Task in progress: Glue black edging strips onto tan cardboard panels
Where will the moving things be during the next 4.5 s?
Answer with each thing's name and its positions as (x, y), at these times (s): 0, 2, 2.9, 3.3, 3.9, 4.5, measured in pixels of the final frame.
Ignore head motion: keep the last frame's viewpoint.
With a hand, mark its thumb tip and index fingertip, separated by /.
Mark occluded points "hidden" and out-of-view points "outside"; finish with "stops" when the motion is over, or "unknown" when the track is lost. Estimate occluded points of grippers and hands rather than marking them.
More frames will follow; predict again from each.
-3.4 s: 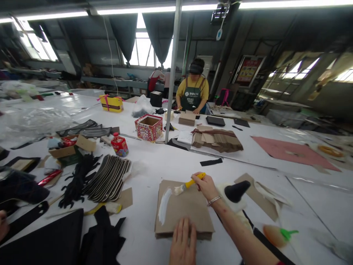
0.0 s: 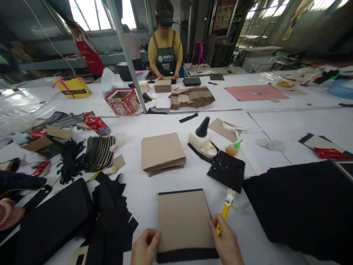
left hand: (159, 231)/(159, 240) (161, 223)/(160, 234) (159, 225)/(158, 235) (160, 225)/(159, 235) (162, 233)/(173, 218) (189, 238)/(187, 217)
right hand: (211, 222)/(214, 229) (210, 217)/(213, 224) (207, 218)/(212, 226) (210, 218)/(213, 225) (209, 219)/(212, 226) (220, 226)/(217, 209)

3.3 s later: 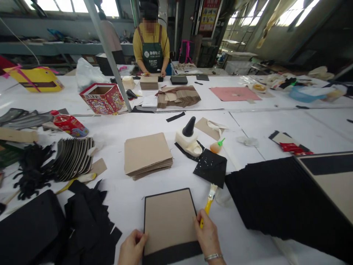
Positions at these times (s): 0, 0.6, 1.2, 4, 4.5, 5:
yellow-handled glue brush: (208, 206) (208, 206) (211, 213) hidden hidden (171, 218)
black edging strip: hidden hidden hidden (74, 233) (78, 229) (71, 242)
left hand: (145, 232)/(144, 243) (147, 241)/(159, 222) (176, 240)/(174, 219) (82, 241)/(85, 238) (84, 239)/(88, 239) (82, 249)/(86, 249)
right hand: (195, 217)/(198, 223) (194, 218)/(198, 224) (205, 224)/(202, 208) unknown

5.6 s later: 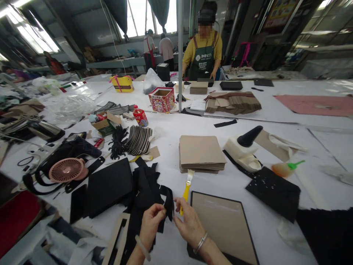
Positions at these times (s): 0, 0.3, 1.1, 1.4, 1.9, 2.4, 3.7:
yellow-handled glue brush: (186, 192) (190, 195) (252, 212) (278, 222) (261, 200) stops
black edging strip: (167, 200) (170, 199) (214, 219) (223, 223) (220, 202) stops
left hand: (166, 209)/(166, 212) (165, 206)/(164, 208) (212, 222)/(207, 220) (205, 218)/(200, 218) (203, 195)/(198, 193) (201, 193)/(197, 189) (200, 193)/(196, 190)
right hand: (179, 218)/(174, 208) (182, 210)/(179, 210) (231, 219)/(235, 223) (252, 225)/(253, 228) (242, 204)/(245, 210) stops

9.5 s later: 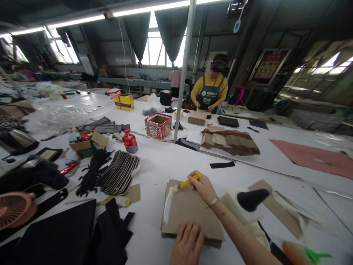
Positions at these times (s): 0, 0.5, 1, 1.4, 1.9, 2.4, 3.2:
yellow-handled glue brush: (185, 183) (222, 191) (271, 259) outside outside outside outside
tan cardboard panel: (190, 209) (190, 209) (190, 209) (192, 214) (192, 215) (194, 219) (195, 219)
left hand: (199, 241)/(204, 232) (190, 232)/(197, 226) (192, 238)/(196, 231) (200, 256)/(201, 240) (219, 252)/(218, 249) outside/(221, 254) (237, 258)/(224, 244)
right hand: (189, 178)/(189, 181) (226, 191)/(225, 196) (280, 264)/(269, 261) outside outside outside outside

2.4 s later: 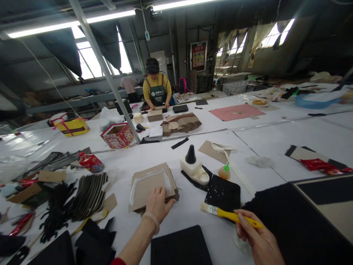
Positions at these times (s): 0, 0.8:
left hand: (173, 199)/(167, 195) (175, 192)/(169, 189)

